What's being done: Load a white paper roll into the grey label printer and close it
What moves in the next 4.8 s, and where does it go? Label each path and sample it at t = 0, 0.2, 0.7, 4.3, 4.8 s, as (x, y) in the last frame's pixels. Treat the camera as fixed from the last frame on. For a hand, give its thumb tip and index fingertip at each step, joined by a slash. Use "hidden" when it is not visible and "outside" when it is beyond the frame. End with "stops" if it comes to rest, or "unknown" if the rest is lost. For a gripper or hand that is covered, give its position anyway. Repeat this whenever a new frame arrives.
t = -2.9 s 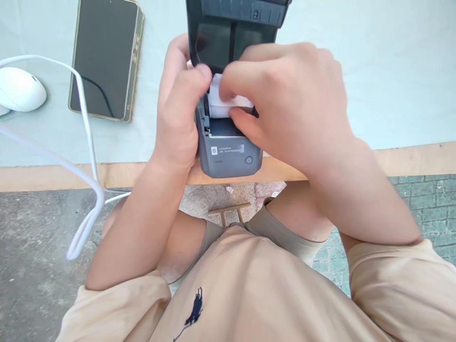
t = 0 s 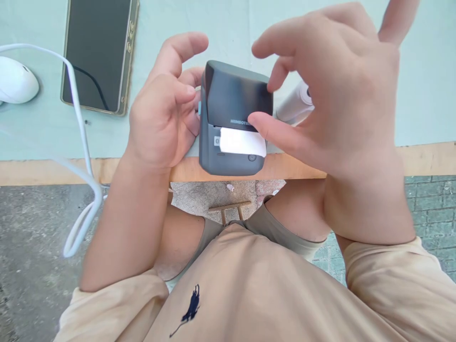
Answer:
grey label printer: (234, 118) (233, 120) (237, 119) (235, 108) (237, 110)
thin white paper roll with wide black core: (242, 142) (237, 149) (243, 156) (376, 58) (376, 58)
thicker white paper roll with small core: (295, 103) (295, 103) (295, 103) (298, 97) (278, 91)
left hand: (169, 62)/(191, 43) (192, 117)/(208, 52) (189, 121)/(207, 35) (206, 78)/(221, 57) (213, 84)/(222, 56)
right hand: (250, 113)/(252, 61) (246, 116)/(250, 66) (242, 123)/(251, 72) (278, 113)/(283, 80) unknown

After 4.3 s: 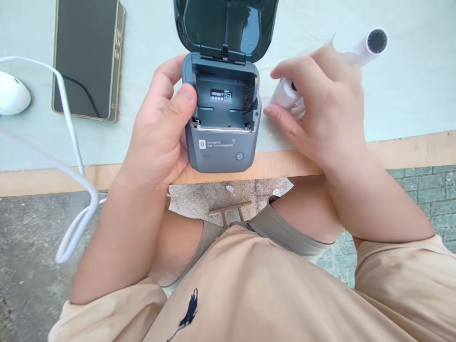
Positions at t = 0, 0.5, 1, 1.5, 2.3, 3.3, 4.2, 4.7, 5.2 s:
grey label printer: (222, 109) (224, 111) (222, 118) (218, 117) (221, 111) (224, 115) (221, 118) (220, 104) (215, 103)
thicker white paper roll with small core: (286, 95) (264, 90) (224, 82) (225, 81) (224, 115) (228, 155) (225, 161) (222, 157) (214, 157)
left hand: (190, 81)/(205, 60) (195, 86)/(205, 59) (194, 97)/(200, 60) (190, 102)/(199, 62) (208, 159)/(193, 48) (225, 149)/(187, 47) (166, 81)/(204, 76) (163, 71)/(219, 64) (150, 71)/(208, 73)

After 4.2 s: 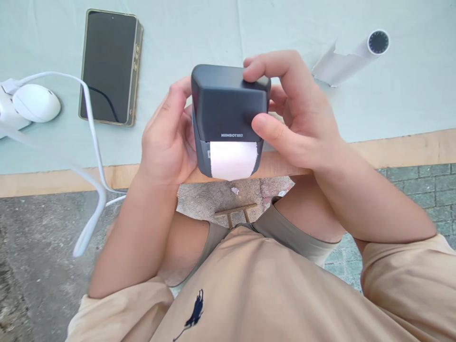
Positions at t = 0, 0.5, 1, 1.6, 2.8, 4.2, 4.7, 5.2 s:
grey label printer: (229, 119) (229, 106) (224, 105) (227, 104) (230, 113) (231, 113) (231, 113) (226, 116)
thin white paper roll with wide black core: (354, 58) (354, 58) (354, 58) (354, 58) hidden (396, 24) (380, 25) (249, 86)
thicker white paper roll with small core: (233, 159) (230, 154) (223, 155) (231, 110) (343, 53) (303, 101) stops
left hand: (180, 86)/(213, 81) (178, 78)/(227, 69) (166, 78)/(217, 78) (198, 92)/(223, 72) (202, 95)/(224, 71) (206, 95)/(227, 72) (205, 93)/(223, 71) (203, 95)/(223, 73)
right hand: (254, 121)/(243, 86) (253, 116)/(246, 71) (242, 145)/(233, 53) (255, 76)/(242, 70) (342, 51)/(334, 48) (407, 16)/outside unknown

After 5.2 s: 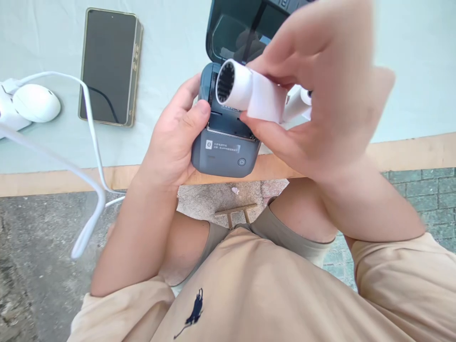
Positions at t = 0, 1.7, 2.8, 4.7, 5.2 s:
thin white paper roll with wide black core: (249, 90) (235, 129) (226, 158) (398, 33) (407, 28)
left hand: (202, 98)/(224, 75) (227, 151)/(221, 77) (179, 84)/(225, 89) (204, 101)/(233, 88) (204, 99)/(234, 86)
right hand: (250, 102)/(244, 73) (289, 67)/outside (251, 126)/(245, 101) (420, 15)/outside (381, 61)/(409, 14)

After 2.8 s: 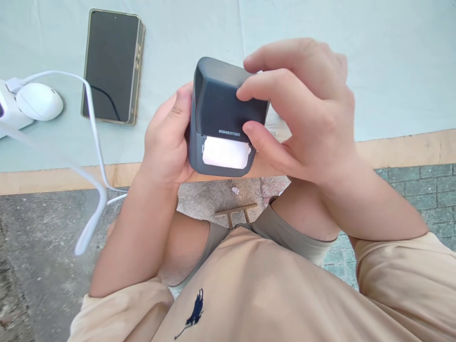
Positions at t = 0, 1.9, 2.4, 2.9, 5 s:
thin white paper roll with wide black core: (227, 152) (392, 32) (401, 27) (381, 38) (381, 38)
thicker white paper roll with small core: (304, 97) (304, 97) (304, 97) (304, 97) (230, 118)
left hand: (181, 81)/(225, 86) (205, 98)/(233, 85) (205, 95)/(234, 83) (205, 96)/(235, 89) (213, 111)/(228, 96)
right hand: (251, 121)/(245, 97) (413, 13)/outside (377, 58)/(402, 13) (294, 118)/(313, 65) (243, 137)/(241, 144)

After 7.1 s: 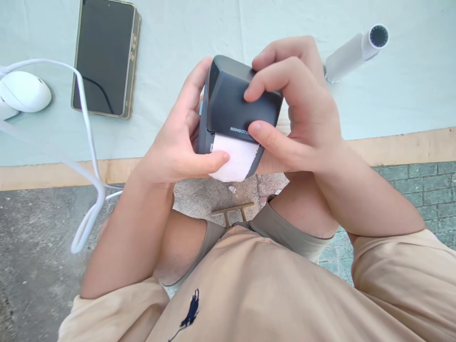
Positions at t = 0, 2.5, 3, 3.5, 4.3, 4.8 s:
thicker white paper roll with small core: (234, 158) (242, 106) (244, 113) (355, 42) (312, 86) (312, 86)
left hand: (223, 167)/(221, 66) (192, 136)/(216, 56) (209, 126)/(226, 65) (216, 117)/(233, 70) stops
right hand: (254, 126)/(245, 104) (251, 116)/(242, 93) (248, 125)/(241, 98) (369, 6)/(324, 44) (352, 55)/outside unknown

